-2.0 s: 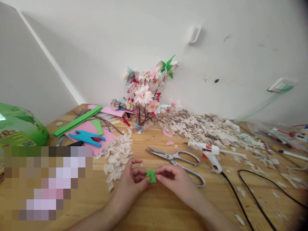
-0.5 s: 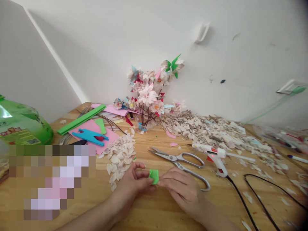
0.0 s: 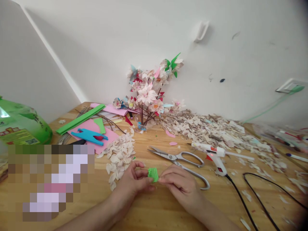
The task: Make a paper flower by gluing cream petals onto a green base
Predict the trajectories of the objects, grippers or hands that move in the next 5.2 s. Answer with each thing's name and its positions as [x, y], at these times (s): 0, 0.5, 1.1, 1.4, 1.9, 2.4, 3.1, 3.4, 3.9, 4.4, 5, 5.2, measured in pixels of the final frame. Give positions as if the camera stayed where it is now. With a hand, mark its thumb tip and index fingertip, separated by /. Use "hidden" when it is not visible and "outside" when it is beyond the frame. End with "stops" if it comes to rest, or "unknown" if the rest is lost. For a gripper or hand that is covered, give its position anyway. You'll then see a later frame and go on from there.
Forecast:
left hand: [155, 178]/[144, 168] [156, 179]/[142, 170] [156, 179]/[142, 170] [156, 179]/[141, 170] [158, 184]/[144, 169] [154, 180]/[144, 168] [157, 185]/[144, 166] [155, 181]/[143, 167] [158, 182]/[143, 168] [159, 184]/[145, 167] [151, 178]/[144, 169] [151, 180]/[145, 171]
right hand: [166, 178]/[159, 185] [164, 178]/[158, 184] [160, 179]/[159, 181] [158, 179]/[159, 175] [157, 179]/[158, 178] [155, 179]/[158, 179] [159, 183]/[160, 180] [159, 184]/[160, 181] [159, 184]/[161, 181] [159, 185]/[160, 182] [167, 183]/[158, 184] [167, 182]/[156, 187]

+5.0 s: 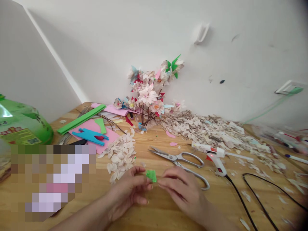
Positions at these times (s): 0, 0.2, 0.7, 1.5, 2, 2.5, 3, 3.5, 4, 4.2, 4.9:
small fringed green paper piece: [151, 176] [152, 176] [153, 178] [153, 179] [152, 178] [152, 177] [151, 178] [153, 177] [153, 181] stops
left hand: [152, 178]/[145, 169] [152, 180]/[146, 171] [152, 182]/[149, 173] [154, 182]/[147, 170] [156, 181]/[145, 169] [156, 180]/[145, 167] [153, 181]/[146, 170] [152, 181]/[149, 167] [153, 185]/[151, 172] [153, 185]/[152, 174] [157, 185]/[148, 167]
right hand: [168, 182]/[158, 183] [168, 182]/[157, 186] [165, 186]/[157, 188] [166, 182]/[157, 186] [161, 181]/[157, 185] [158, 180]/[157, 183] [163, 181]/[158, 187] [165, 180]/[159, 183] [168, 184]/[158, 188] [167, 185]/[158, 189] [162, 184]/[158, 187]

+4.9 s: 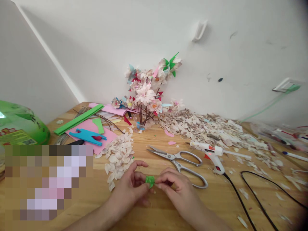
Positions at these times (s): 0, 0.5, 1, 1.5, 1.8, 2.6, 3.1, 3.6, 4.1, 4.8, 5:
small fringed green paper piece: [150, 181] [150, 181] [150, 178] [152, 175] [151, 177] [151, 178] [150, 175] [149, 176] [151, 174] [152, 180] [151, 184]
left hand: [154, 184]/[146, 167] [156, 185]/[144, 164] [156, 181]/[145, 164] [155, 182]/[143, 161] [156, 181]/[143, 162] [153, 179]/[146, 166] [155, 179]/[143, 163] [155, 178]/[143, 161] [154, 177]/[142, 161] [150, 181]/[147, 170] [151, 179]/[148, 168]
right hand: [160, 183]/[156, 187] [159, 182]/[157, 185] [156, 181]/[155, 180] [158, 176]/[157, 179] [155, 179]/[156, 181] [157, 181]/[159, 183] [155, 180]/[155, 183] [154, 180]/[155, 183] [156, 176]/[157, 180] [165, 182]/[156, 185] [164, 186]/[154, 190]

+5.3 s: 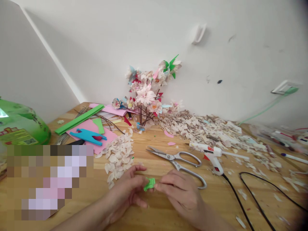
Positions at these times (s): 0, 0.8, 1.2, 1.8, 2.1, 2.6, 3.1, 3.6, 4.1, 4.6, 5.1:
left hand: [149, 179]/[146, 167] [155, 180]/[143, 165] [154, 179]/[140, 167] [152, 185]/[143, 173] [152, 183]/[141, 170] [155, 181]/[139, 167] [155, 179]/[140, 166] [153, 178]/[140, 166] [149, 179]/[143, 172] [152, 183]/[147, 172] [151, 179]/[143, 166]
right hand: [165, 186]/[153, 189] [162, 182]/[155, 185] [158, 180]/[155, 183] [157, 182]/[156, 184] [154, 182]/[156, 184] [154, 181]/[154, 180] [156, 181]/[158, 180] [157, 180]/[157, 177] [164, 183]/[154, 185] [166, 185]/[155, 187] [163, 183]/[155, 187]

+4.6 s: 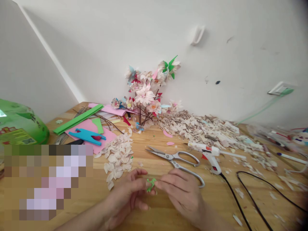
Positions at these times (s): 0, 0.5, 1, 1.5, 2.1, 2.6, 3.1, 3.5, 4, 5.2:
small fringed green paper piece: [151, 185] [152, 181] [151, 183] [151, 186] [150, 183] [151, 185] [154, 177] [153, 176] [148, 178] [154, 173]
left hand: [151, 182]/[146, 171] [150, 179]/[142, 165] [155, 186]/[141, 165] [153, 186]/[141, 167] [151, 183]/[141, 165] [151, 186]/[146, 160] [147, 181]/[141, 153] [156, 181]/[147, 158] [153, 178]/[146, 155] [158, 179]/[157, 179]
right hand: [164, 184]/[154, 186] [161, 182]/[154, 186] [163, 181]/[155, 185] [158, 183]/[159, 190] [155, 184]/[161, 167] [155, 184]/[162, 165] [157, 179]/[168, 166] [158, 180]/[168, 167] [150, 186]/[159, 165] [153, 177]/[162, 157]

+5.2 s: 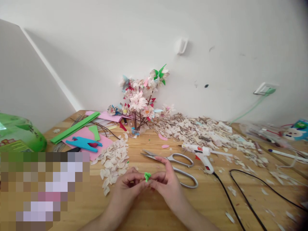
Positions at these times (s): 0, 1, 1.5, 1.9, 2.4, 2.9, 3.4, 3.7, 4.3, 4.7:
small fringed green paper piece: [147, 176] [148, 172] [148, 174] [145, 174] [145, 174] [128, 149] [138, 154] [138, 154] [138, 154] hidden
left hand: [151, 181]/[150, 181] [151, 181]/[149, 174] [151, 179]/[149, 181] [148, 177]/[145, 184] [147, 174]/[142, 180] [131, 152]/[128, 155] [132, 158]/[132, 151] [151, 160]/[150, 156] [152, 161]/[147, 165] [152, 159]/[150, 159]
right hand: [146, 179]/[156, 160] [150, 177]/[158, 158] [148, 181]/[158, 155] [147, 179]/[157, 155] [148, 182]/[155, 155] [165, 156]/[170, 145] [159, 165]/[158, 160] [161, 173]/[157, 163] stops

